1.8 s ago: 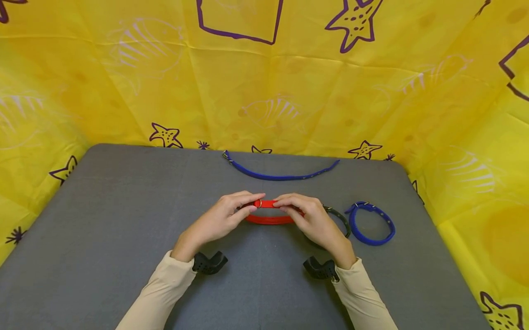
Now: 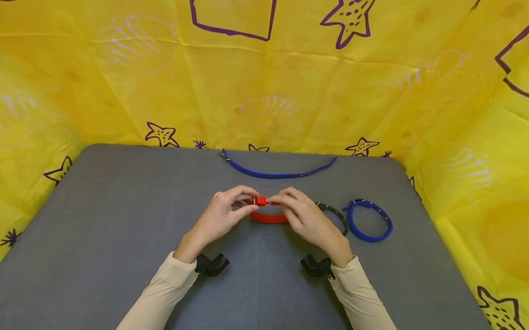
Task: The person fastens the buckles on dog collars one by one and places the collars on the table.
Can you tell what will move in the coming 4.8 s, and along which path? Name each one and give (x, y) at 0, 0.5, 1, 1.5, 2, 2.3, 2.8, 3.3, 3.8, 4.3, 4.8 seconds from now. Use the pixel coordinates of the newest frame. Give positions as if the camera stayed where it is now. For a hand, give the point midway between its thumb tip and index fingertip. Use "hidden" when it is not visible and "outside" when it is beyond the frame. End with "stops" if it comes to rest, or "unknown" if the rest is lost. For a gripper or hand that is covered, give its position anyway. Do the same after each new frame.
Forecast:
left hand: (255, 205) (256, 206) (256, 206) (257, 207) (254, 209) (253, 209) (240, 202) (249, 208) (246, 205) (245, 213) (248, 217)
right hand: (271, 205) (267, 208) (267, 208) (263, 211) (264, 212) (266, 214) (274, 210) (268, 215) stops

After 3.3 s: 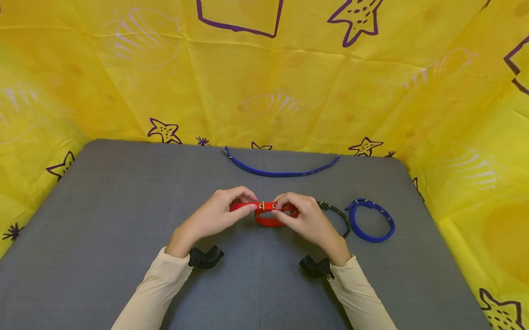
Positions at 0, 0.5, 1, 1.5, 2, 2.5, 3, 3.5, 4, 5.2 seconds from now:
right hand: (272, 214) (270, 212) (270, 212) (268, 214) (270, 214) (270, 214) (271, 212) (268, 209) (268, 207) (276, 204)

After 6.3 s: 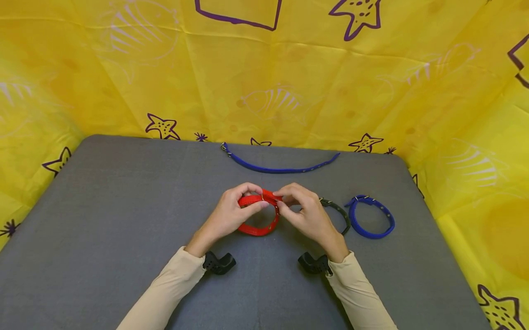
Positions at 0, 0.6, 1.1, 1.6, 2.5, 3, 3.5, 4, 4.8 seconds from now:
red dog collar: (258, 214) (258, 214) (258, 215) (258, 216) (257, 215) (257, 213) (258, 214) (259, 214) (271, 220)
left hand: (262, 201) (262, 200) (262, 200) (261, 200) (264, 202) (262, 198) (261, 198) (255, 199) (247, 209)

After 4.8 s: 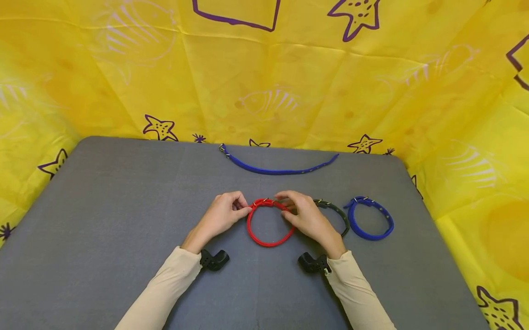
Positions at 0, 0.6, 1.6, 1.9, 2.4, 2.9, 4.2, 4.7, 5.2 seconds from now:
blue dog collar: (278, 171) (278, 171) (278, 171) (278, 171) (279, 172) (279, 177) (275, 186) (274, 186) (277, 193)
left hand: (246, 211) (241, 199) (227, 165) (226, 157) (229, 155) (228, 167) (217, 162) (213, 157) (217, 157)
right hand: (276, 206) (284, 199) (314, 176) (318, 170) (318, 168) (324, 174) (324, 170) (324, 154) (328, 152)

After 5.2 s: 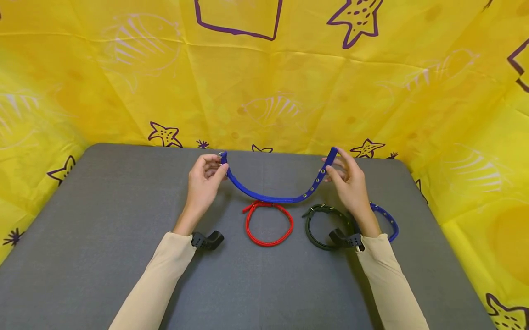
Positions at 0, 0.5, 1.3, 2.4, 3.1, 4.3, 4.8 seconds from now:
blue dog collar: (279, 197) (281, 220) (280, 238) (282, 245) (281, 246) (275, 239) (275, 239)
left hand: (220, 163) (234, 183) (253, 215) (263, 229) (265, 226) (261, 223) (268, 225)
right hand: (330, 156) (323, 174) (294, 219) (284, 229) (282, 231) (276, 227) (270, 230)

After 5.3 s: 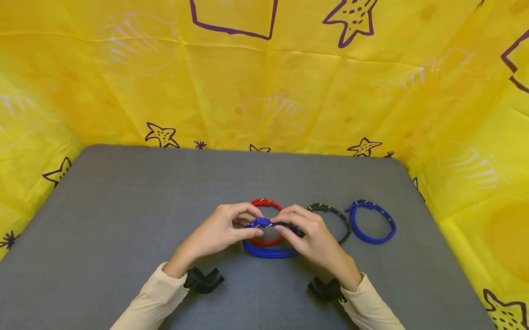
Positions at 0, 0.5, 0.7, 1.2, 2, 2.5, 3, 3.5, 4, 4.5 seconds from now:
left hand: (260, 229) (256, 225) (259, 226) (263, 228) (265, 228) (263, 229) (258, 224) (244, 219) (256, 230) (248, 233)

